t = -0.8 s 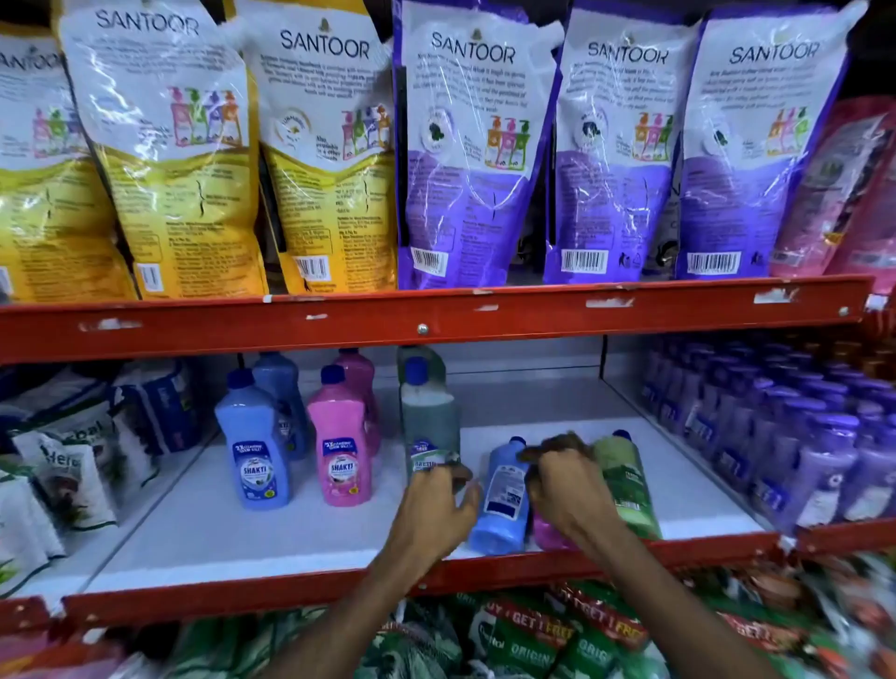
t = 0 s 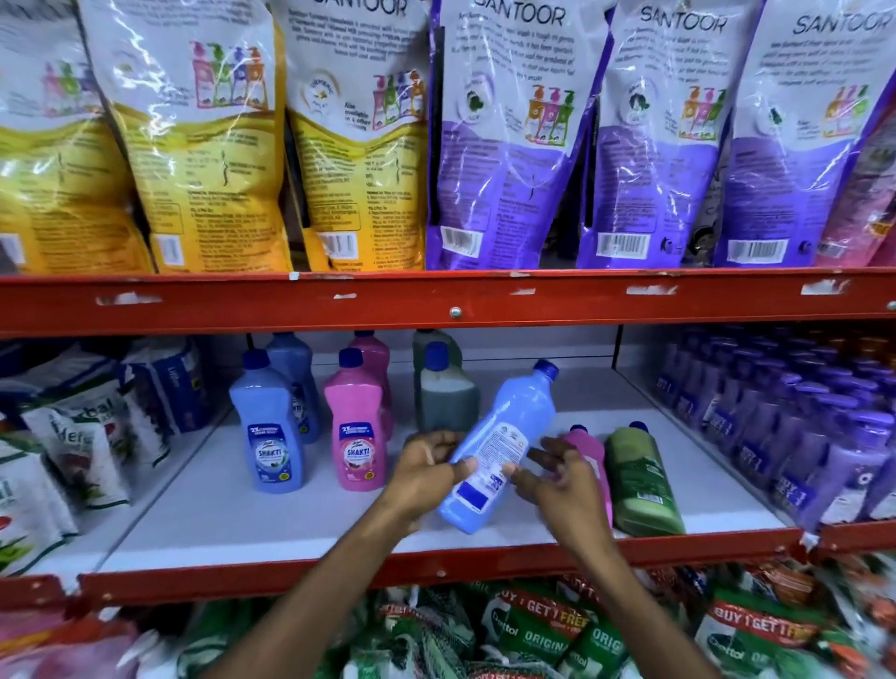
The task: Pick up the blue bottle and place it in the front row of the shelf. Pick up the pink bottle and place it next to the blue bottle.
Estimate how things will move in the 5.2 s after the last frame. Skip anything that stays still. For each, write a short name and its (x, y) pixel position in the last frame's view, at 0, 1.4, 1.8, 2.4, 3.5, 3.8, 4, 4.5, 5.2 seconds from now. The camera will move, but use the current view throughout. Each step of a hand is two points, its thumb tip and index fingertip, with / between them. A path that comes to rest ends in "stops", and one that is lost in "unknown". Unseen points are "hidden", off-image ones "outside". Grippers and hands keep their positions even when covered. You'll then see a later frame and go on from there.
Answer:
blue bottle: (498, 448) (249, 458) (249, 466) (233, 475) stops
pink bottle: (591, 469) (591, 469) (591, 469) (591, 469) (578, 479) (519, 448) (410, 452) (356, 456) (356, 460)
left hand: (471, 466)/(470, 448) (238, 500)/(219, 464) (240, 507)/(226, 474) (283, 528)/(249, 451) (586, 481)/(565, 482) (502, 478)/(495, 448) (399, 488)/(393, 454) (336, 494)/(339, 466) (352, 497)/(334, 464)
right hand: (504, 469)/(527, 447) (259, 488)/(270, 454) (267, 493)/(269, 472) (347, 481)/(367, 421) (603, 498)/(596, 494) (530, 474)/(534, 443) (428, 479)/(432, 447) (376, 478)/(382, 446) (380, 493)/(373, 464)

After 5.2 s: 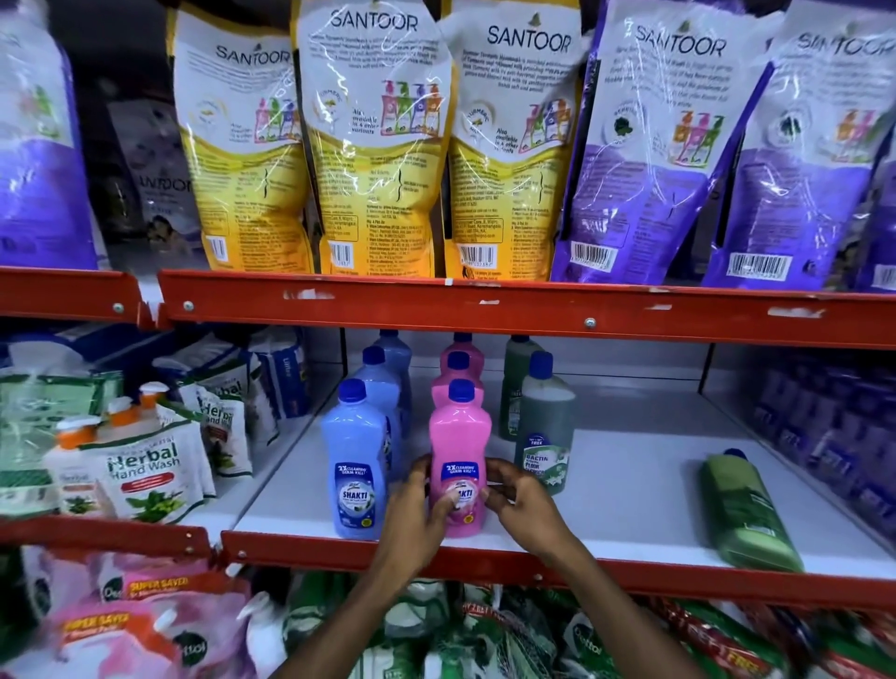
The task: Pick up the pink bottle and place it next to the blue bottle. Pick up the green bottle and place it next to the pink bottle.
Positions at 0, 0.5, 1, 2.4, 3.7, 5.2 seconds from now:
green bottle: (748, 511) (748, 511) (748, 511) (578, 460) (559, 465) (560, 472)
left hand: (457, 492)/(439, 459) (447, 505)/(439, 468) (581, 526)/(558, 451) (553, 504)/(543, 463) (553, 509)/(537, 473) (442, 521)/(381, 481)
right hand: (481, 491)/(474, 463) (480, 508)/(474, 481) (630, 490)/(640, 437) (592, 503)/(606, 460) (590, 493)/(575, 464) (509, 523)/(571, 481)

